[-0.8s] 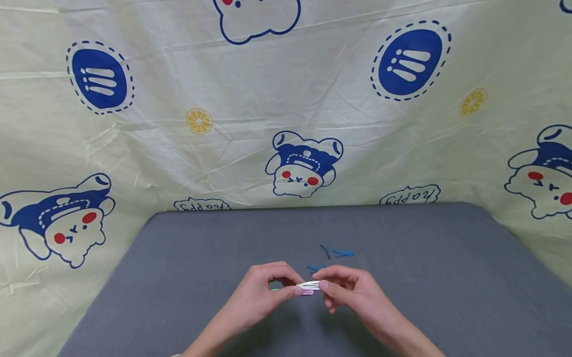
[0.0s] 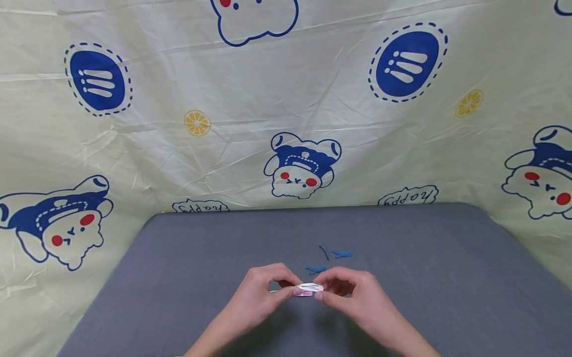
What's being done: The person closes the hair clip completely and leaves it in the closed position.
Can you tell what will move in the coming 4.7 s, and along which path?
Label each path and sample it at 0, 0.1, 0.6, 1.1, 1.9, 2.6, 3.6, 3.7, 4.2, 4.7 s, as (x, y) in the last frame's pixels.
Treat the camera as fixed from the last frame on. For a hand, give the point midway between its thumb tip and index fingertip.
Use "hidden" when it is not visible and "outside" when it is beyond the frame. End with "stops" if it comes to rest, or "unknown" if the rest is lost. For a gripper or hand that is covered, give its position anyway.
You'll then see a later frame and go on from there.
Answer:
white snap hair clip: (310, 287) (310, 288) (312, 285) (323, 280) (327, 282) (330, 287) (332, 292) stops
left hand: (314, 289) (314, 289) (316, 287) (323, 280) (328, 283) (331, 290) (322, 281) (319, 277) (311, 267) (310, 267)
right hand: (324, 288) (325, 287) (327, 283) (336, 278) (340, 284) (342, 288) (343, 277) (341, 273) (333, 268) (330, 269)

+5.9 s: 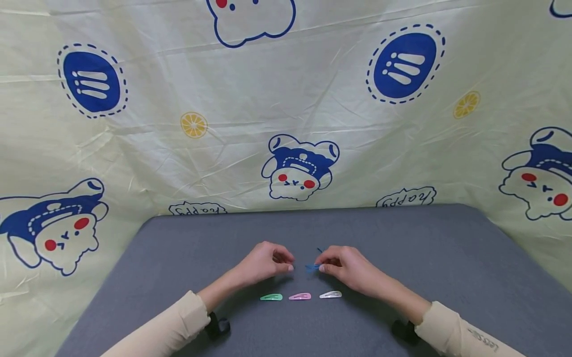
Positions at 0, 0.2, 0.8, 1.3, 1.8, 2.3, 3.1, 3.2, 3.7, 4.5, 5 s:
blue snap hair clip: (314, 268) (314, 263) (316, 261) (317, 274) (317, 285) (312, 300) (307, 308) stops
left hand: (304, 264) (304, 261) (298, 261) (299, 276) (303, 293) (309, 300) (312, 311) (312, 310) (310, 305) stops
right hand: (327, 266) (327, 262) (330, 262) (331, 276) (333, 287) (329, 299) (323, 306) (322, 304) (321, 302) (323, 298) (317, 302)

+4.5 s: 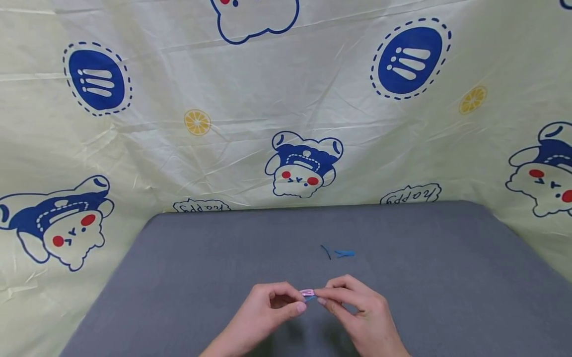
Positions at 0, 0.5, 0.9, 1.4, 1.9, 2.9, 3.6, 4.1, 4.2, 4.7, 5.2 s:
blue snap hair clip: (310, 297) (309, 300) (306, 300) (292, 316) (281, 315) (276, 311) stops
left hand: (316, 302) (312, 300) (307, 301) (293, 317) (283, 318) (278, 311) (276, 311) (272, 299) (273, 293) (284, 274) (302, 266)
right hand: (327, 295) (320, 298) (317, 298) (304, 314) (296, 316) (292, 313) (291, 315) (297, 309) (299, 306) (324, 293) (348, 272)

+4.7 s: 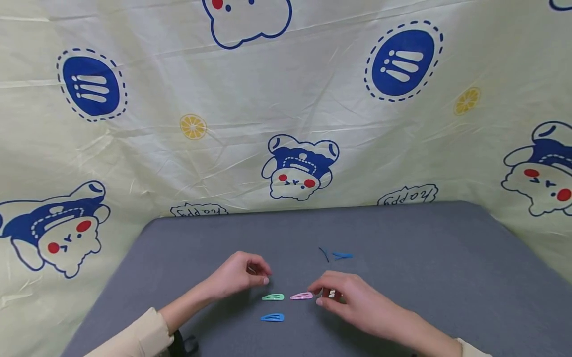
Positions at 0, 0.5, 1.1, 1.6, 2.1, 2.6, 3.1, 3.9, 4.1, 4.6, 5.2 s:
blue snap hair clip: (342, 256) (342, 256) (342, 256) (342, 256) (342, 255) (342, 255) (339, 251) (328, 249) (326, 249) (323, 253) (314, 270)
left hand: (281, 278) (299, 269) (323, 262) (330, 258) (328, 257) (328, 257) (326, 257) (318, 249) (317, 251) (316, 257) (314, 273)
right hand: (321, 296) (345, 274) (357, 254) (356, 253) (352, 253) (355, 254) (353, 251) (341, 250) (337, 250) (337, 254) (330, 268)

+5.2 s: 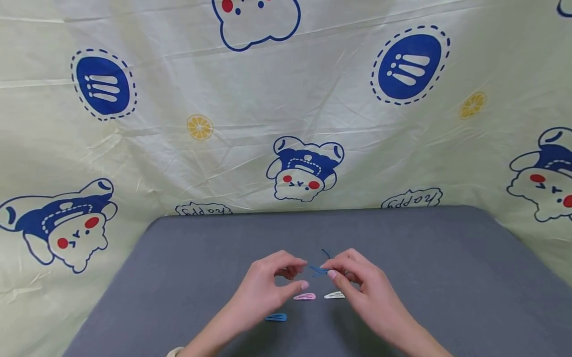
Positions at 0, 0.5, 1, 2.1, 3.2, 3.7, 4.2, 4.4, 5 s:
blue snap hair clip: (319, 270) (316, 283) (312, 292) (310, 297) (311, 291) (312, 291) (313, 293) stops
left hand: (318, 273) (321, 285) (322, 295) (315, 299) (316, 293) (314, 292) (314, 295) (314, 296) (309, 298)
right hand: (334, 269) (331, 282) (326, 289) (323, 296) (328, 288) (323, 288) (323, 288) (322, 290) (323, 295)

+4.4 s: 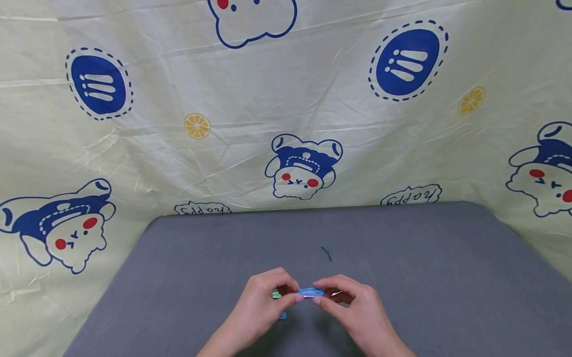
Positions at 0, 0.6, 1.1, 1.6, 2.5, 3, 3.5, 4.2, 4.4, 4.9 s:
blue snap hair clip: (311, 292) (310, 295) (311, 294) (310, 299) (308, 306) (309, 309) stops
left hand: (313, 294) (308, 296) (309, 297) (309, 301) (308, 306) (309, 310) (310, 309) (299, 266) (297, 257) (299, 254)
right hand: (321, 288) (322, 293) (321, 294) (320, 299) (321, 307) (321, 309) (322, 309) (337, 276) (342, 265) (342, 257)

